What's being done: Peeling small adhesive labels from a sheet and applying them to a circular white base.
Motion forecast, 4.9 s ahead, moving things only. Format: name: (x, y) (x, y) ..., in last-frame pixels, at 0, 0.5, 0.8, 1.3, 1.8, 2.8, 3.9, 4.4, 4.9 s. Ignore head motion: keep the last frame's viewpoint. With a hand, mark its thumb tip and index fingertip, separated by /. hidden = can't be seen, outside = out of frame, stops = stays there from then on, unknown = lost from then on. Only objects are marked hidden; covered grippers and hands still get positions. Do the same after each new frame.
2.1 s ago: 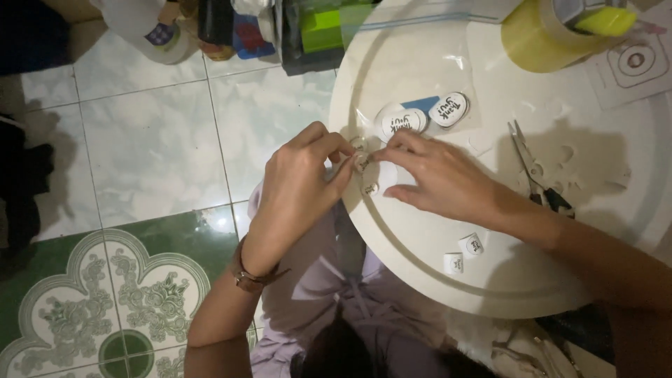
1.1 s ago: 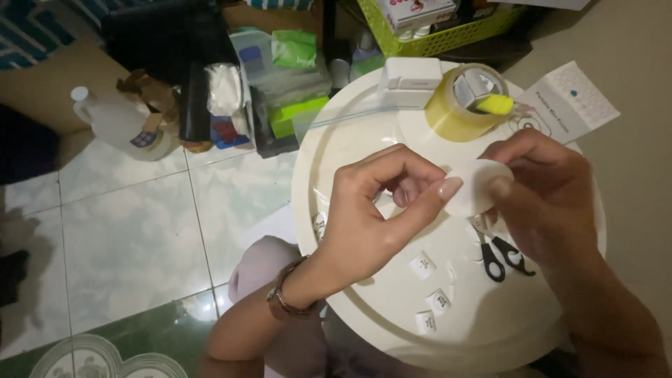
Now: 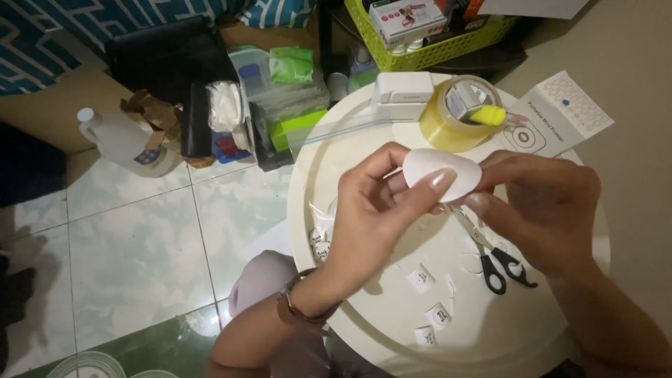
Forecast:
white oval sticker label: (441, 174) (437, 177) (438, 179) (438, 183) (439, 178) (430, 183) (456, 200) stops
left hand: (444, 181)/(437, 180) (440, 179)/(426, 185) (441, 181)/(423, 191) (443, 184)/(422, 192) (443, 182)/(427, 186) (438, 183)/(435, 167) (450, 199)/(451, 191) (449, 204)/(450, 199) (446, 203)/(450, 197)
right hand: (466, 197)/(469, 186) (461, 192)/(463, 191) (465, 192)/(463, 194) (458, 195)/(466, 194) (464, 193)/(471, 195) (461, 181)/(463, 177) (473, 184)/(484, 195) (476, 187)/(488, 196) (474, 180)/(486, 194)

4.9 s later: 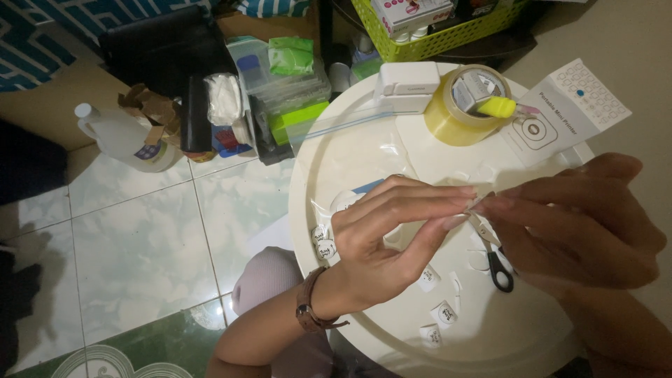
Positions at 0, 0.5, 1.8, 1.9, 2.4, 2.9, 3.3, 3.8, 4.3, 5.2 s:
white oval sticker label: (467, 209) (468, 211) (471, 221) (471, 224) (474, 231) (473, 234) (470, 233) (471, 236) stops
left hand: (457, 214)/(461, 208) (452, 213)/(460, 210) (447, 228)/(463, 216) (450, 237)/(464, 219) (452, 240)/(471, 227) (450, 238)/(469, 228) (447, 232)/(467, 227) (447, 239)/(467, 230) stops
right hand: (486, 185)/(499, 201) (488, 184)/(497, 204) (505, 208)/(503, 237) (510, 218)/(503, 241) (509, 222)/(503, 233) (504, 218)/(497, 231) (504, 243)/(496, 230) (517, 260)/(496, 238) (540, 265)/(499, 244) (508, 238)/(492, 234)

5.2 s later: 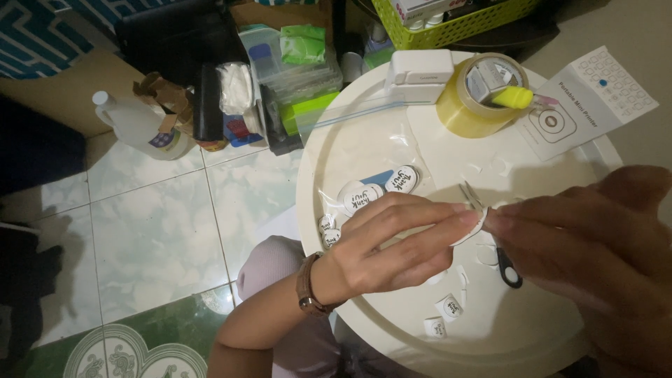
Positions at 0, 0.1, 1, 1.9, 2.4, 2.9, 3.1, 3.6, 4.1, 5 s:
white oval sticker label: (474, 226) (473, 225) (447, 221) (464, 225) (465, 228) (464, 227) (464, 226) (466, 226) (434, 213) (429, 214)
left hand: (449, 228)/(470, 222) (446, 227)/(471, 219) (451, 211)/(455, 197) (450, 226)/(461, 212) (445, 232)/(458, 218) (441, 224)/(458, 217) (442, 222)/(458, 215) (446, 218)/(462, 217) (442, 209)/(441, 195) (450, 208)/(448, 196)
right hand: (513, 227)/(497, 222) (519, 222)/(497, 226) (488, 220)/(479, 225) (486, 224)/(496, 222) (492, 219)/(496, 226) (492, 217)/(496, 225) (494, 209)/(492, 221) (493, 220)/(491, 219) (457, 211)/(478, 212) (472, 215)/(469, 209)

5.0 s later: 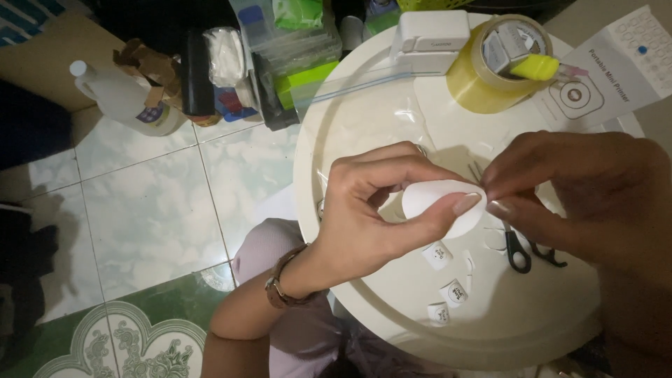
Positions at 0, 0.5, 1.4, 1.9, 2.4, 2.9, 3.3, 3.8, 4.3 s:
white oval sticker label: (443, 206) (440, 210) (427, 195) (426, 193) (426, 177) (438, 136) (442, 131) (468, 128) (462, 123)
left hand: (470, 201)/(469, 187) (468, 204)/(461, 194) (453, 188)/(453, 174) (449, 184)/(453, 171) (449, 175)/(435, 134) (457, 163)/(455, 130) (454, 155)/(461, 126) (450, 162)/(458, 139) (446, 155)/(460, 136)
right hand: (492, 206)/(490, 200) (485, 216)/(484, 206) (472, 195)/(475, 182) (470, 189)/(471, 181) (465, 172)/(469, 168) (474, 148)/(477, 148) (474, 151)/(478, 147) (474, 143)/(476, 144) (474, 145)/(477, 140)

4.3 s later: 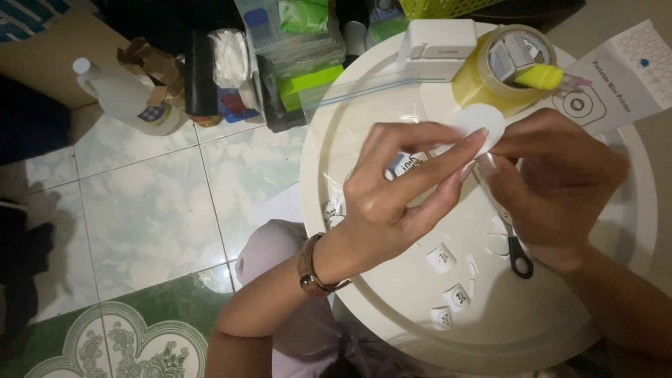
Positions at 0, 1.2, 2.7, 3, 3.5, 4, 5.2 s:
white oval sticker label: (476, 128) (476, 126) (474, 133) (463, 135) (461, 132) (473, 136) (446, 162)
left hand: (460, 159)/(476, 141) (441, 152)/(472, 137) (455, 166)/(456, 151) (442, 163)/(445, 157) (440, 158)/(442, 158) (452, 164)/(457, 153) (431, 178)/(419, 188)
right hand: (485, 150)/(488, 145) (476, 150)/(483, 144) (468, 153)/(477, 154) (459, 154)/(466, 158) (458, 153)/(467, 156) (464, 155)/(477, 157) (447, 175)/(452, 181)

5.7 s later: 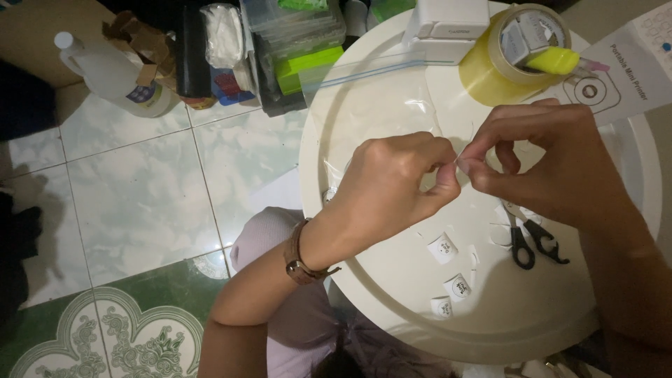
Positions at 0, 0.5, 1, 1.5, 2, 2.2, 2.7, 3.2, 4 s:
white oval sticker label: (461, 153) (489, 133) (499, 123) (478, 148) (464, 146) (465, 148) (465, 151) (472, 159) (492, 158)
left hand: (442, 164)/(443, 174) (458, 157)/(464, 161) (475, 159)/(481, 149) (483, 164)/(463, 98) (471, 154)/(462, 132) (474, 157)/(466, 135) (476, 157)/(468, 136) (477, 172)/(482, 144) (489, 169)/(500, 146)
right hand: (461, 163)/(469, 170) (479, 154)/(480, 159) (489, 149)/(501, 146) (505, 145)/(496, 157) (501, 161)/(501, 147) (502, 159)/(500, 152) (499, 158)/(502, 150) (504, 156)/(510, 150) (528, 137)/(525, 170)

